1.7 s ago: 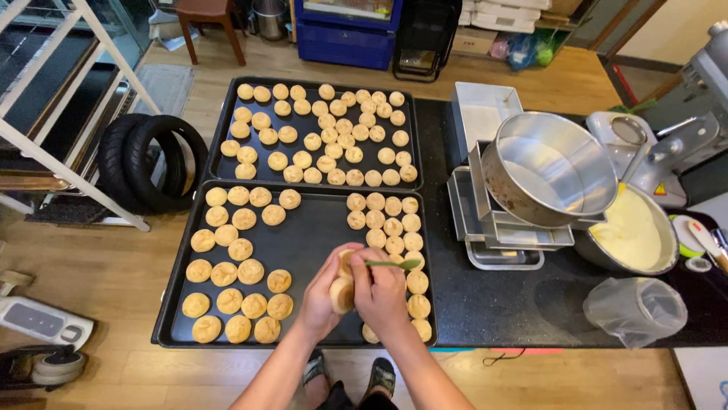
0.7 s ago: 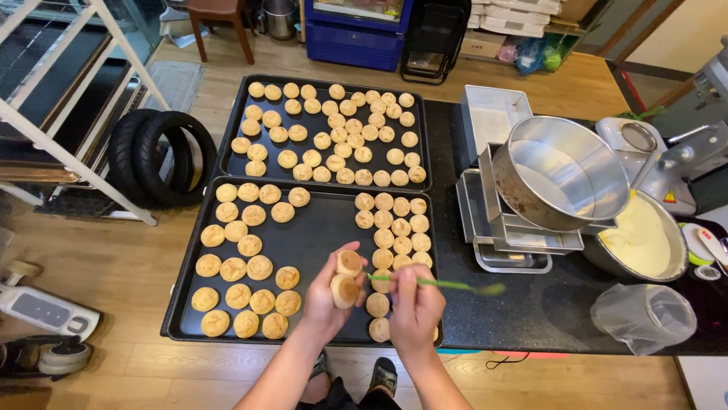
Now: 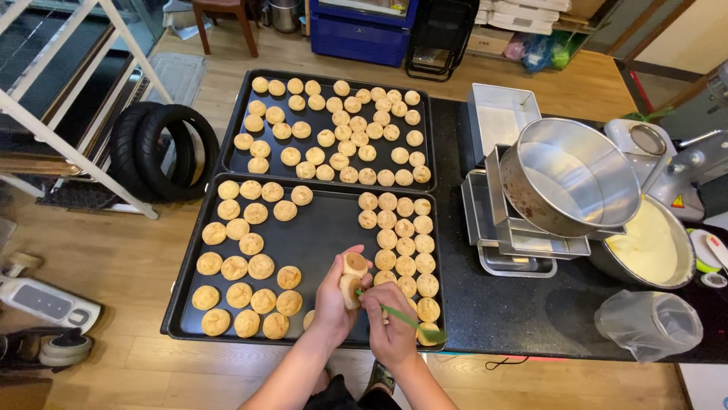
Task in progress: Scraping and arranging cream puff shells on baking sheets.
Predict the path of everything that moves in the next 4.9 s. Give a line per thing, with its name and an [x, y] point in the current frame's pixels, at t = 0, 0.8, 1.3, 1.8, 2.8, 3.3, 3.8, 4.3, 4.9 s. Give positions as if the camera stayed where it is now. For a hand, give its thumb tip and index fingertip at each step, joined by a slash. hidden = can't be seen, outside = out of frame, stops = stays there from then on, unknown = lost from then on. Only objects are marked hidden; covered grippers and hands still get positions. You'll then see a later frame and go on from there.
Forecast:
green long-handled spoon: [400, 317] [436, 296] [417, 287] [430, 276] [417, 309] [442, 314] [409, 312] [435, 311] [431, 309]
golden cream puff shell: [355, 265] [369, 230] stops
golden cream puff shell: [349, 290] [360, 265] [364, 254] stops
golden cream puff shell: [289, 277] [289, 277] [292, 272] [336, 261] [367, 283] [364, 272] [361, 272] [350, 274] [364, 274]
golden cream puff shell: [289, 302] [289, 302] [307, 295] [329, 287] [358, 313] [356, 301] stops
left hand: [338, 256]/[359, 247] [380, 231]/[363, 220] [309, 285]/[294, 258] [321, 250]/[338, 243] [354, 272]/[382, 268] [349, 264]/[371, 255] [347, 266]/[367, 255] [354, 275]/[341, 266] [352, 298]/[337, 280]
right hand: [366, 300]/[360, 301] [411, 288]/[404, 291] [394, 283]/[384, 287] [403, 266]/[389, 272] [380, 293]/[372, 292] [404, 304]/[392, 307] [378, 301]/[371, 313] [405, 296]/[395, 299] [403, 301]/[396, 303]

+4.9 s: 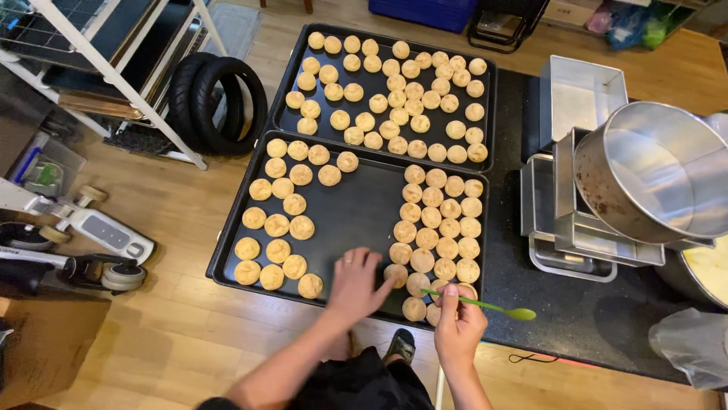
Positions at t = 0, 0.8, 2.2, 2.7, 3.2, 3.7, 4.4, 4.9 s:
green long-handled spoon: [478, 303] [458, 292] [510, 321] [510, 299] [509, 312] [518, 337] [494, 312] [474, 299]
golden cream puff shell: hidden hidden [403, 320] [406, 328] [410, 337] [418, 342] hidden hidden
golden cream puff shell: [309, 286] [351, 261] [413, 283] [421, 285] [426, 293] [436, 298] [434, 307] [418, 308]
left hand: [392, 278]/[378, 257] [363, 265]/[356, 250] [406, 265]/[433, 272] [414, 271]/[444, 271] [420, 275]/[450, 286] [432, 282]/[462, 291] [433, 287]/[441, 310] [419, 289]/[424, 306]
right hand: [449, 290]/[439, 291] [432, 284]/[421, 289] [463, 295]/[450, 297] [476, 283]/[459, 282] [468, 294]/[450, 301] [473, 311]/[455, 310] [457, 300]/[444, 314] [440, 294]/[428, 306]

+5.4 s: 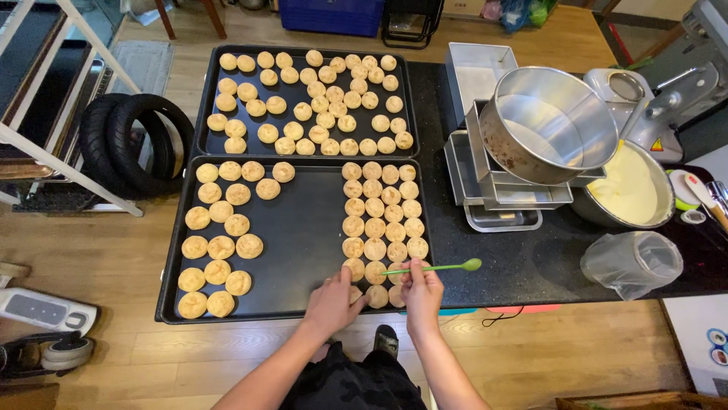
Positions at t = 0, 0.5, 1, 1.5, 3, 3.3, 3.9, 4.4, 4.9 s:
green long-handled spoon: [431, 269] [426, 265] [388, 280] [440, 274] [408, 259] [419, 256] [410, 244] [362, 237] [373, 256]
golden cream puff shell: [337, 295] [313, 302] [338, 273] [337, 278] [326, 274] [327, 286] [332, 295] stops
golden cream puff shell: [238, 282] [238, 282] [238, 282] [238, 282] [238, 282] [238, 282] [271, 259] [307, 249] [312, 246]
golden cream puff shell: [221, 304] [221, 304] [221, 304] [221, 304] [221, 304] [221, 304] [274, 293] [321, 284] [326, 284]
left hand: [366, 297]/[345, 280] [324, 297]/[316, 293] [318, 248]/[350, 257] [312, 248]/[351, 266] [331, 267]/[318, 267] [333, 274]/[314, 273] [283, 260]/[265, 247] [296, 234]/[331, 236] [297, 233]/[332, 232]
right hand: [418, 261]/[405, 266] [409, 260]/[397, 267] [351, 270]/[347, 281] [398, 264]/[381, 275] [397, 255]/[382, 267] [407, 254]/[394, 265] [396, 245]/[383, 255] [330, 239]/[327, 254] [338, 247]/[332, 258]

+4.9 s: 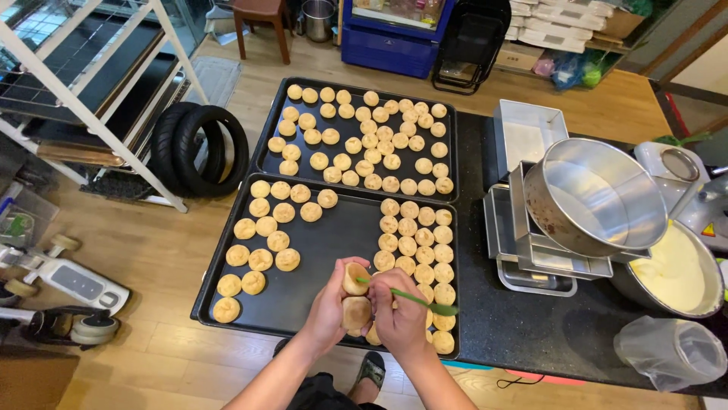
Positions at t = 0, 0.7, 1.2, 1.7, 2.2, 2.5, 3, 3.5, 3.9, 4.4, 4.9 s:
green long-handled spoon: [407, 296] [422, 277] [445, 298] [401, 288] [438, 289] [437, 291] [437, 284] [414, 273] [397, 258] [387, 275] [411, 283]
golden cream puff shell: [355, 278] [368, 281] [353, 262] [364, 265] [358, 276] [362, 280] stops
golden cream puff shell: [355, 313] [365, 309] [357, 289] [366, 284] [359, 292] [355, 296] [350, 302] stops
golden cream puff shell: [260, 260] [260, 260] [260, 260] [260, 260] [260, 260] [260, 260] [279, 262] [299, 265] [316, 268] [343, 273] [356, 269]
golden cream puff shell: [253, 282] [253, 282] [253, 282] [253, 282] [253, 282] [253, 282] [274, 288] [297, 295] [317, 300] [343, 309] [349, 311]
left hand: [336, 260]/[368, 264] [352, 260]/[379, 264] [333, 247]/[357, 249] [351, 251]/[366, 248] [368, 277]/[355, 268] [375, 281]/[358, 258] [283, 275]/[271, 239] [289, 266]/[275, 251] [297, 248]/[327, 255] [328, 253]/[358, 264] [341, 255]/[364, 269]
right hand: [375, 282]/[368, 290] [400, 270]/[383, 276] [416, 283]/[400, 290] [373, 289]/[369, 291] [421, 283]/[407, 285] [422, 285]/[408, 291] [420, 279]/[408, 286] [397, 272]/[386, 275] [375, 254]/[361, 262] [358, 270]/[352, 277] [380, 270]/[364, 275]

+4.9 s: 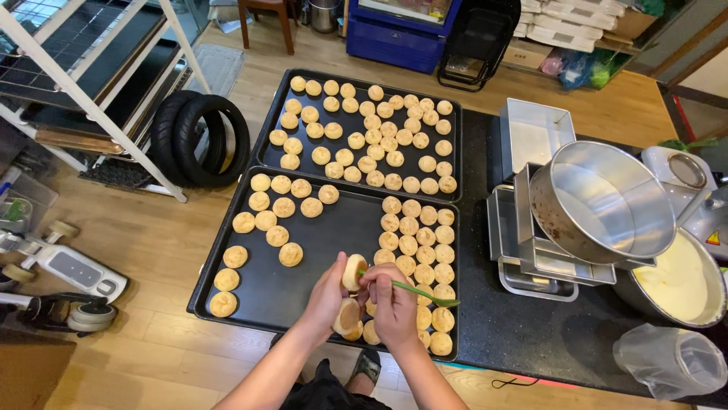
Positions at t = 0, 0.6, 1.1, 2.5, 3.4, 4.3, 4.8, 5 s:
green long-handled spoon: [412, 289] [404, 291] [450, 292] [440, 304] [436, 300] [433, 298] [444, 304] [429, 285]
golden cream puff shell: [355, 272] [363, 276] [351, 258] [360, 243] [365, 258] stops
golden cream puff shell: [347, 315] [350, 305] [353, 297] hidden [343, 275] stops
left hand: [340, 257]/[364, 272] [355, 265]/[369, 273] [333, 247]/[359, 268] [365, 243]/[352, 248] [352, 283]/[336, 268] [366, 267]/[367, 248] [343, 286]/[349, 264] [329, 256]/[348, 270]
right hand: [380, 275]/[363, 280] [374, 278]/[368, 281] [427, 280]/[406, 290] [438, 296]/[420, 300] [430, 293]/[412, 302] [424, 291]/[407, 299] [435, 298]/[417, 306] [413, 280]/[398, 286]

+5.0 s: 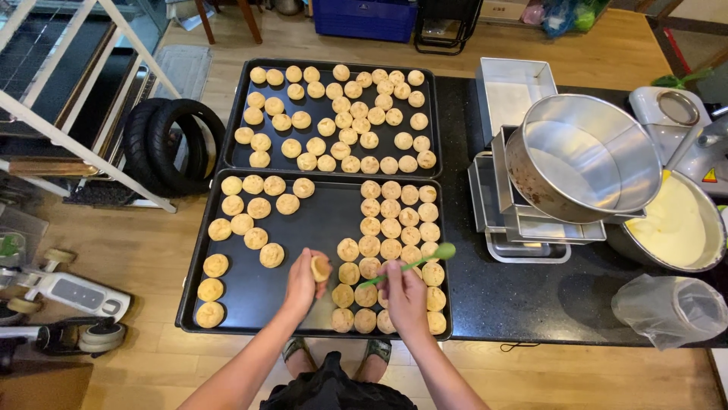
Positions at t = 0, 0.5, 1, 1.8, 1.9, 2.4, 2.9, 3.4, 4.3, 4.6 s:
green long-handled spoon: [407, 266] [385, 264] [402, 277] [389, 285] [385, 273] [408, 262] [433, 271] [426, 270] [386, 232] [393, 229]
golden cream puff shell: [321, 268] [335, 274] [335, 276] [343, 267] [351, 263] [358, 261] [345, 224] [347, 229] stops
golden cream puff shell: [287, 204] [287, 204] [287, 204] [287, 204] [287, 204] [287, 204] [287, 204] [291, 200] [339, 242] [350, 261]
golden cream puff shell: [258, 207] [258, 207] [258, 207] [258, 207] [258, 207] [258, 207] [258, 207] [277, 224] [333, 273] [344, 278]
left hand: [307, 250]/[329, 261] [316, 241]/[348, 264] [322, 246]/[355, 267] [335, 242]/[352, 262] [338, 245]/[352, 263] [347, 240]/[359, 256] [350, 217]/[335, 222] [306, 208]/[283, 190] [323, 226]/[353, 227] [339, 248]/[356, 252]
right hand: [390, 264]/[377, 272] [354, 263]/[345, 274] [365, 268]/[353, 276] [353, 272]/[345, 272] [354, 268]/[349, 274] [392, 255]/[373, 260] [421, 265]/[406, 273] [413, 266]/[399, 272] [350, 227]/[342, 238] [367, 235]/[352, 253]

